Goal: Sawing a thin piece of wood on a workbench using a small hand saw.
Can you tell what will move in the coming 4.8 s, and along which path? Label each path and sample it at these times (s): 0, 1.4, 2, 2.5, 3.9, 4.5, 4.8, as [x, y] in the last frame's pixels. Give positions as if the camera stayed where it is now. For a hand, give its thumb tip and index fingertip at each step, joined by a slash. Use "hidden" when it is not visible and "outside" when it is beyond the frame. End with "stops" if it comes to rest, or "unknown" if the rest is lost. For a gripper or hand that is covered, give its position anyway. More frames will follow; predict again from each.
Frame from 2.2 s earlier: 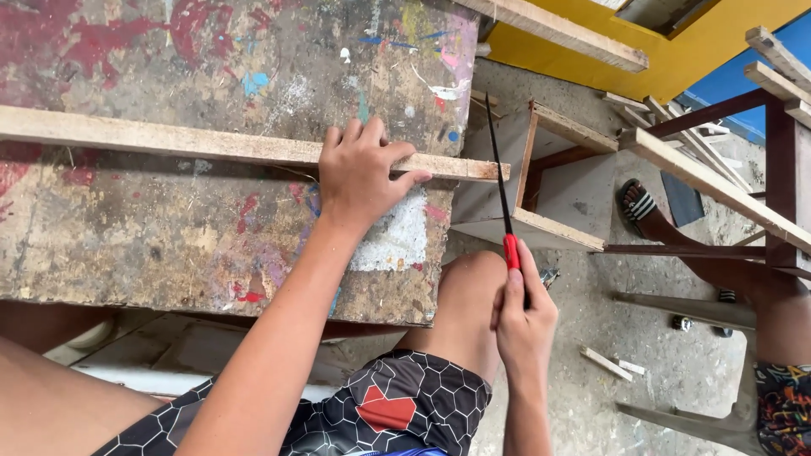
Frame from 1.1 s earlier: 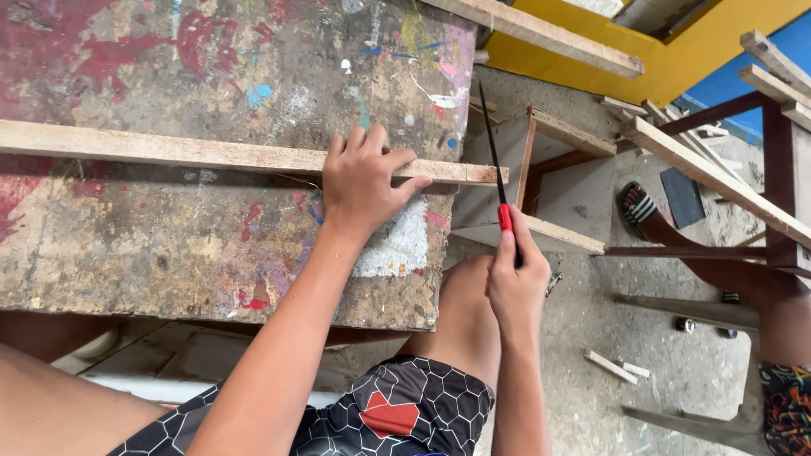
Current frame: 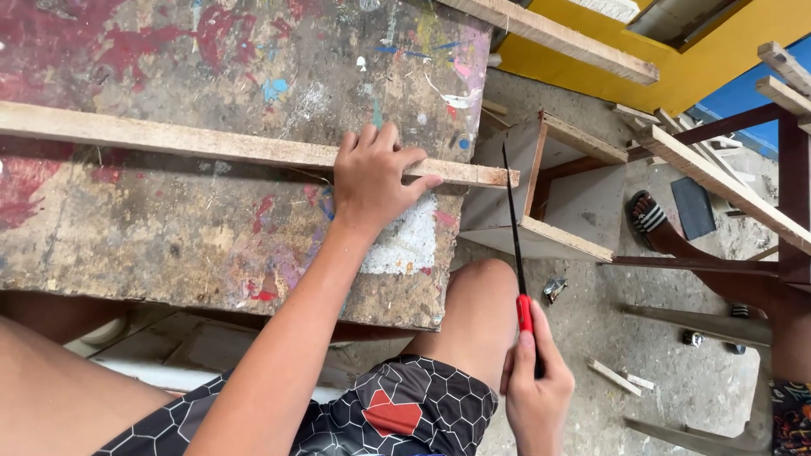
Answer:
small hand saw with red and black handle: [522, 289] [522, 312] [511, 185] [513, 203] [528, 307] [529, 291] [528, 255]
right hand: [524, 336]/[532, 304] [524, 363]/[534, 328] [515, 221]/[512, 196] [517, 240]/[515, 214] [533, 360]/[543, 328] [535, 340]/[540, 305] [533, 302]/[537, 269]

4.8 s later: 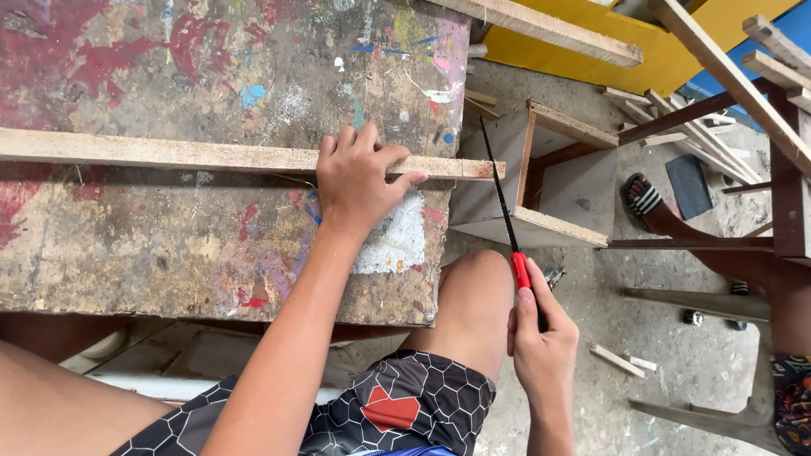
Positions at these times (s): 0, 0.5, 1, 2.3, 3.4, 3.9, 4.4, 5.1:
small hand saw with red and black handle: [516, 247] [516, 261] [517, 316] [529, 304] [510, 265] [514, 273] [506, 240] [523, 322]
right hand: [523, 294]/[526, 260] [521, 307]/[527, 274] [521, 367]/[533, 334] [533, 362]/[546, 316] [509, 312]/[517, 277] [516, 325]/[527, 289] [505, 285]/[516, 251] [526, 380]/[542, 341]

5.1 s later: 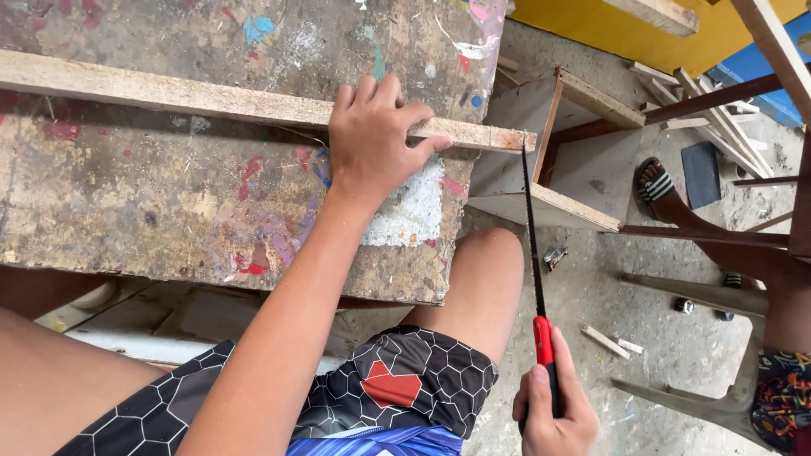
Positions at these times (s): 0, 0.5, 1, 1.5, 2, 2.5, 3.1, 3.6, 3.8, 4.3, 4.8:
small hand saw with red and black handle: [540, 309] [530, 196] [539, 301] [528, 181] [530, 188] [541, 302] [528, 165] [539, 283] [539, 276] [528, 167] [541, 289]
long thin pale wood strip: [267, 108] [257, 104] [264, 106] [260, 106] [251, 110] [263, 97] [257, 98] [264, 98] [261, 99] [254, 98] [262, 99]
right hand: [539, 369]/[559, 330] [530, 248]/[538, 214] [537, 359]/[555, 321] [526, 229]/[532, 196] [535, 241]/[540, 208] [541, 371]/[559, 336] [528, 215]/[534, 180] [537, 347]/[554, 311] [536, 341]/[552, 303] [527, 218]/[538, 184] [540, 353]/[556, 317]

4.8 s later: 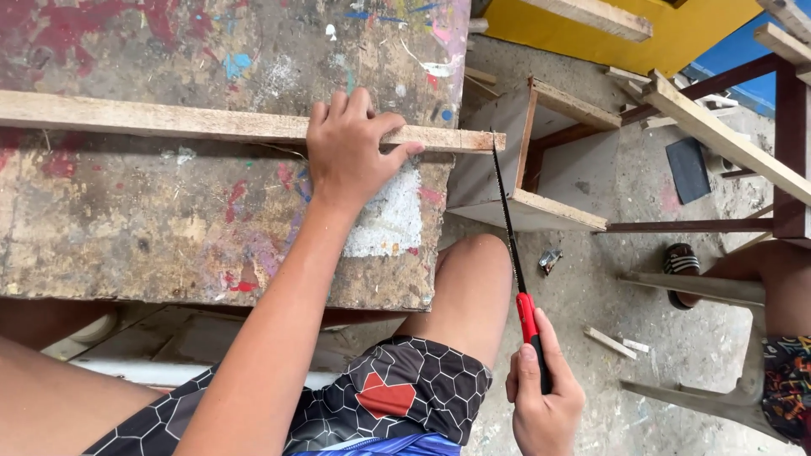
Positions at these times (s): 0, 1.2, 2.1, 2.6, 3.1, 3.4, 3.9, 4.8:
small hand saw with red and black handle: [522, 286] [515, 277] [505, 185] [524, 319] [522, 286] [520, 266] [509, 284] [515, 285]
long thin pale wood strip: [243, 125] [241, 127] [235, 124] [239, 128] [257, 146] [255, 153] [257, 156] [264, 159]
left hand: [425, 146]/[400, 122] [417, 146]/[396, 132] [419, 146]/[400, 127] [425, 149]/[401, 127] [424, 159]/[395, 150] [431, 186]/[382, 158] [430, 189]/[385, 158] [420, 190]/[397, 160]
right hand: [525, 348]/[539, 313] [520, 339]/[527, 306] [509, 237]/[516, 206] [533, 379]/[540, 347] unknown

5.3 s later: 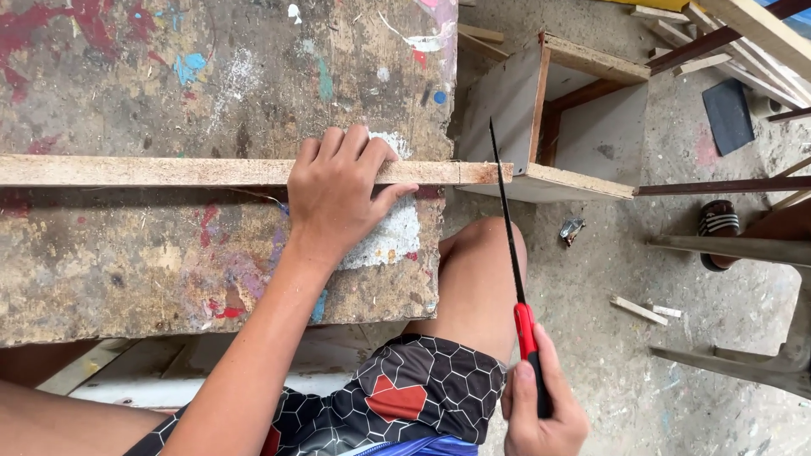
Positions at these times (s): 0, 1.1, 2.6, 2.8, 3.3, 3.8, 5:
small hand saw with red and black handle: [521, 296] [503, 245] [503, 262] [507, 264] [516, 341] [506, 245] [504, 217]
long thin pale wood strip: [236, 172] [230, 175] [216, 173] [218, 167] [224, 171] stops
right hand: [522, 364]/[538, 328] [498, 311]/[516, 277] [501, 327]/[517, 294] [504, 331]/[521, 295] [518, 407]/[532, 373] [507, 305]/[516, 273] [502, 278]/[517, 243]

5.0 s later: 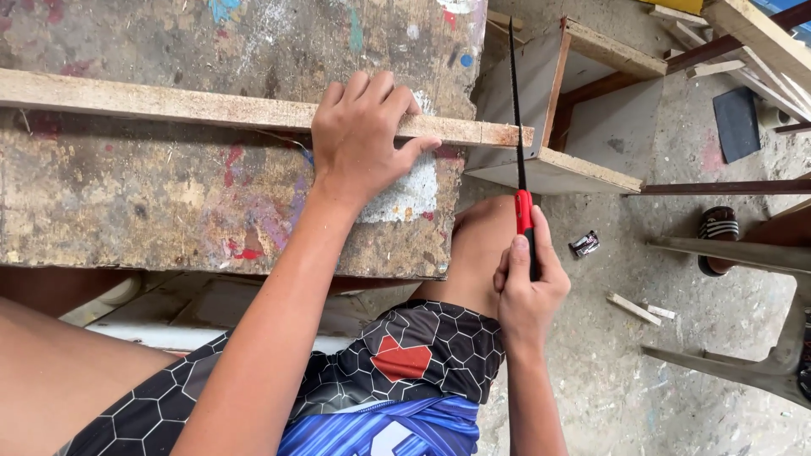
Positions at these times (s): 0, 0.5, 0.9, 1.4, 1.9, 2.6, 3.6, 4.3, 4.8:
small hand saw with red and black handle: [522, 185] [533, 304] [527, 231] [521, 176] [526, 295] [519, 134] [527, 269] [522, 209] [532, 298]
long thin pale wood strip: [256, 113] [253, 113] [246, 114] [241, 113] [240, 112] [244, 113] [227, 109] [232, 118] [240, 113]
right hand: [517, 244]/[533, 212] [533, 370]/[550, 334] [524, 289]/[540, 255] [517, 235]/[529, 202] [525, 356]/[542, 323] [519, 185]/[525, 156] [525, 329]/[543, 295] [516, 270]/[534, 231] [528, 359]/[545, 326]

